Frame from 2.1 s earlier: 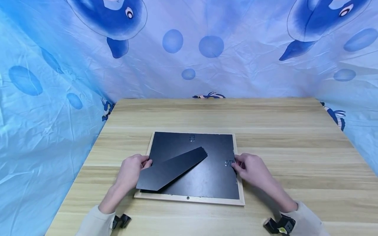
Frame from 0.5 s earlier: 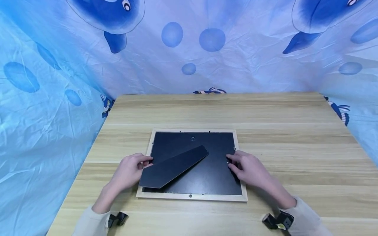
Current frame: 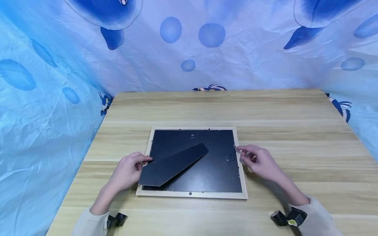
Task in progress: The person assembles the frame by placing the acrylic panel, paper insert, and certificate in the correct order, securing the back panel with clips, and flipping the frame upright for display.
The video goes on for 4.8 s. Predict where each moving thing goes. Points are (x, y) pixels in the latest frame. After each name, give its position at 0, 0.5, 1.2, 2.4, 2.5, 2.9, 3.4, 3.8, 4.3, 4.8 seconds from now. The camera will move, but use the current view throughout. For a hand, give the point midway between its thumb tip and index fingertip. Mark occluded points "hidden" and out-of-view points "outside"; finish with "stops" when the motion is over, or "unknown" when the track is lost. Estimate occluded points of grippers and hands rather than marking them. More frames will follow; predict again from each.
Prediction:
left hand: (141, 164) (142, 164) (144, 161) (141, 162) (141, 162) (145, 162) (148, 144) stops
right hand: (237, 155) (236, 148) (235, 146) (233, 145) (233, 145) (221, 136) (209, 134) (209, 134) (209, 136) (208, 137)

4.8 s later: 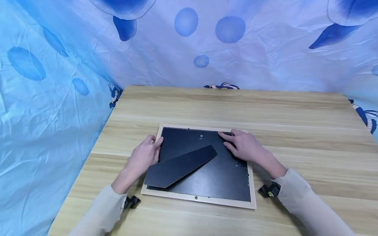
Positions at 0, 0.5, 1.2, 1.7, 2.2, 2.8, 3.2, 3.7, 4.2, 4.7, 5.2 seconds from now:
left hand: (157, 143) (158, 142) (159, 137) (179, 135) (182, 135) (180, 136) (180, 136) (180, 137) (180, 136) (166, 143) (151, 159)
right hand: (218, 139) (218, 139) (227, 136) (240, 160) (242, 164) (242, 164) (241, 165) (241, 160) (240, 160) (238, 157) (224, 176)

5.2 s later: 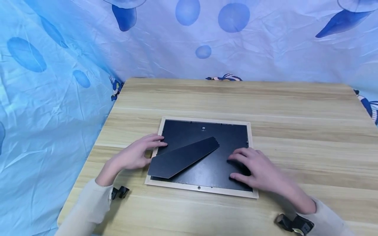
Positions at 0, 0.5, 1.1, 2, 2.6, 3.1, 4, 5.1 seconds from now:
left hand: (154, 152) (153, 162) (153, 165) unknown
right hand: (227, 168) (211, 187) (210, 188) (212, 180) (199, 188) (185, 185) (186, 182) (186, 181)

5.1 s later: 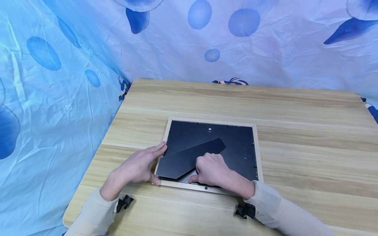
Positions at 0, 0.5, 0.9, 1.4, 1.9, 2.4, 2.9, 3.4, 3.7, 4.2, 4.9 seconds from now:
right hand: (192, 182) (196, 184) (205, 174) (209, 156) (190, 145) (190, 141) (199, 131) (208, 129) (210, 128) (213, 128) (219, 132)

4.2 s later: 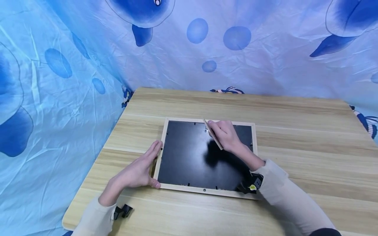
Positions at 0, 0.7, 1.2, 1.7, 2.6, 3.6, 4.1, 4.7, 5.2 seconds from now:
black back panel with stand: (207, 155) (208, 155) (212, 161) (217, 166) (222, 166) (227, 150) (226, 149) hidden hidden
light wooden picture frame: (207, 157) (208, 156) (212, 162) (217, 167) (222, 166) (227, 148) (226, 145) (222, 150) (217, 153)
left hand: (157, 165) (157, 147) (156, 114) (169, 112) (171, 117) (166, 113) (164, 114) (162, 118) (160, 120)
right hand: (210, 130) (215, 134) (210, 152) (207, 164) (196, 175) (192, 186) (194, 193) (192, 208) (193, 208)

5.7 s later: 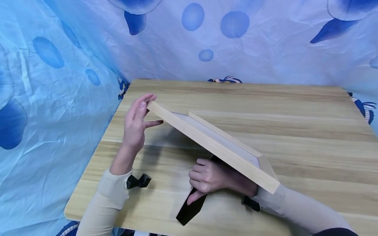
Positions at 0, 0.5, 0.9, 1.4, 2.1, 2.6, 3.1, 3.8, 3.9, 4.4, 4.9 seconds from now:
light wooden picture frame: (214, 139) (216, 141) (215, 141) (215, 140) (218, 141) (218, 143) (218, 142) (210, 140) (213, 138) (216, 130) (219, 124)
left hand: (147, 98) (161, 107) (161, 105) (162, 104) (159, 91) (171, 81) (186, 79) (201, 92) (204, 97) (206, 107) (193, 123)
right hand: (191, 195) (187, 194) (208, 195) (241, 208) (261, 171) (251, 183) (231, 195) (210, 199) (208, 197) (198, 185) (193, 176)

